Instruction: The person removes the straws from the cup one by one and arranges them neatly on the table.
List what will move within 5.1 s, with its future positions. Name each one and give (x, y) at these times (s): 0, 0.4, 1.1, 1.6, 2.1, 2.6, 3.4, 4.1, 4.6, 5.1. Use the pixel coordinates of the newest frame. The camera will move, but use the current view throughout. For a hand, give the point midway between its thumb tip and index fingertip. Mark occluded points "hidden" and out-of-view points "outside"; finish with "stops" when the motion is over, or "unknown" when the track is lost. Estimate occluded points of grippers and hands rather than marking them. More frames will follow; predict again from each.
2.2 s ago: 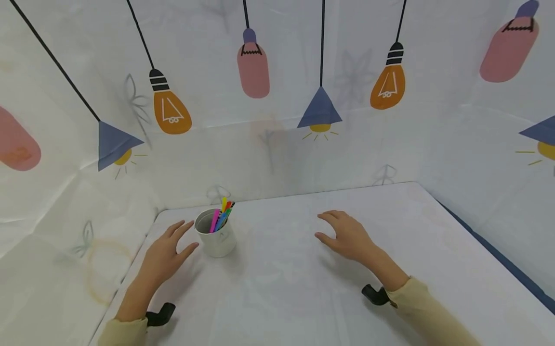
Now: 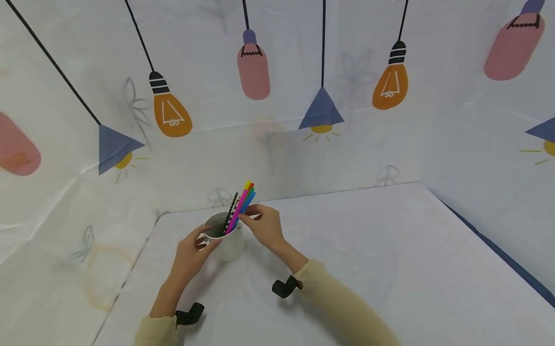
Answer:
blue straw: (244, 209) (244, 208) (266, 184) (286, 172) (277, 208) (270, 230) (265, 238) stops
left hand: (214, 236) (211, 235) (212, 238) (212, 239) (213, 239) (209, 227) (204, 225) stops
right hand: (238, 215) (235, 219) (276, 184) (294, 161) (278, 189) (271, 211) (267, 222) stops

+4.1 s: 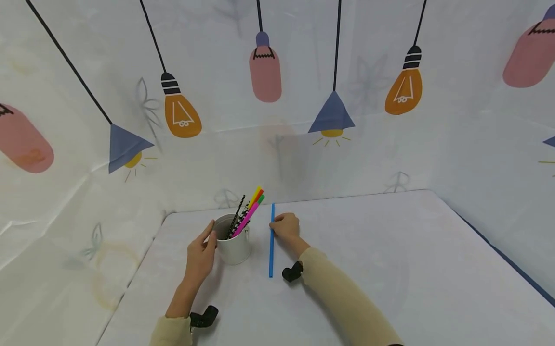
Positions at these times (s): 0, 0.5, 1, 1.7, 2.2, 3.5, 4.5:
green straw: (259, 202) (259, 202) (259, 202) (259, 202) (259, 202) (272, 200) (284, 220)
right hand: (272, 225) (273, 225) (273, 225) (267, 219) (249, 220) (275, 191) (281, 198)

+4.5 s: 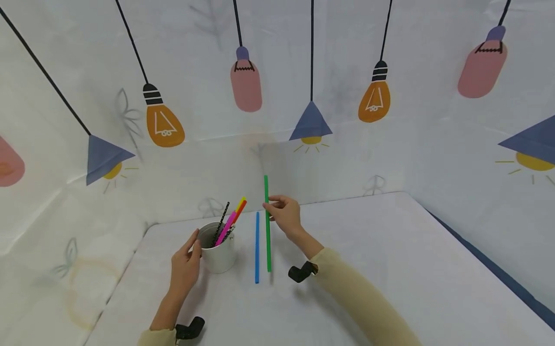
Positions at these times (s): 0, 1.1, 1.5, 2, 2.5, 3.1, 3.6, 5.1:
green straw: (268, 224) (268, 240) (267, 243) (267, 245) (267, 244) (268, 245) (268, 246) (270, 254)
right hand: (264, 202) (265, 222) (265, 225) (266, 227) (266, 228) (267, 228) (267, 229) (239, 218)

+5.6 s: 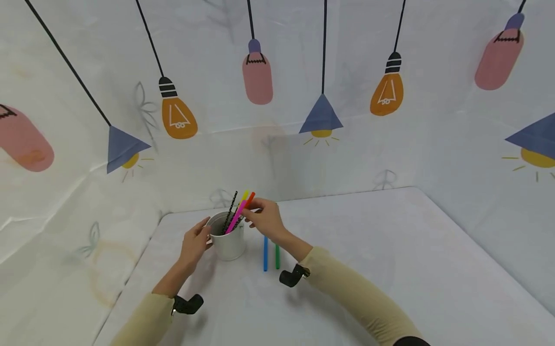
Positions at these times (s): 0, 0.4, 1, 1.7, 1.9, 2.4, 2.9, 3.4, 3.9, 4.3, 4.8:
red straw: (245, 208) (246, 202) (270, 186) (289, 194) (292, 201) (293, 219) (291, 230) (288, 232) stops
right hand: (240, 211) (245, 199) (277, 166) (290, 168) (291, 177) (290, 196) (289, 208) (286, 213) stops

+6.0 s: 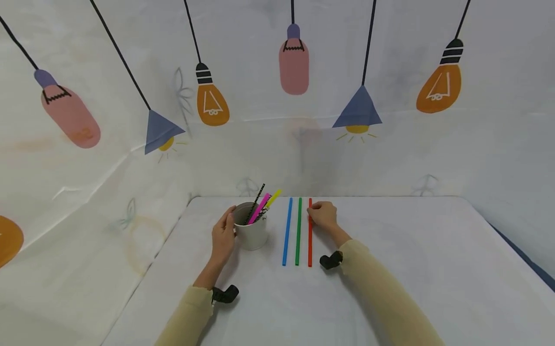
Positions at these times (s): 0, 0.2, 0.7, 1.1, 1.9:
yellow straw: (271, 201) (271, 201) (271, 201) (267, 204) (317, 198)
right hand: (311, 210) (299, 205) (267, 207) (264, 208) (328, 173)

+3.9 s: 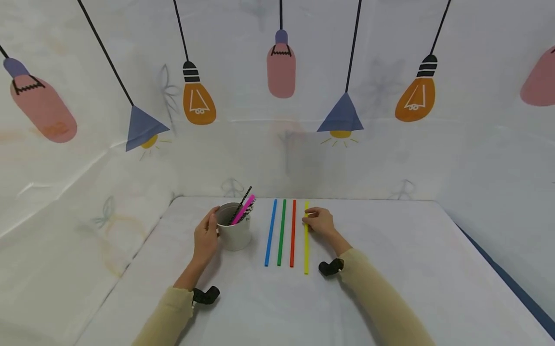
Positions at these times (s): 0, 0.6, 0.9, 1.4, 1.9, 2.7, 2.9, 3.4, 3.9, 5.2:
pink straw: (243, 210) (243, 210) (243, 210) (243, 210) (243, 210) (243, 210) (239, 212) (232, 215) (239, 213) (298, 228)
right hand: (305, 217) (305, 216) (305, 217) (305, 217) (304, 216) (253, 213) (244, 216) (233, 216) (236, 211) (304, 196)

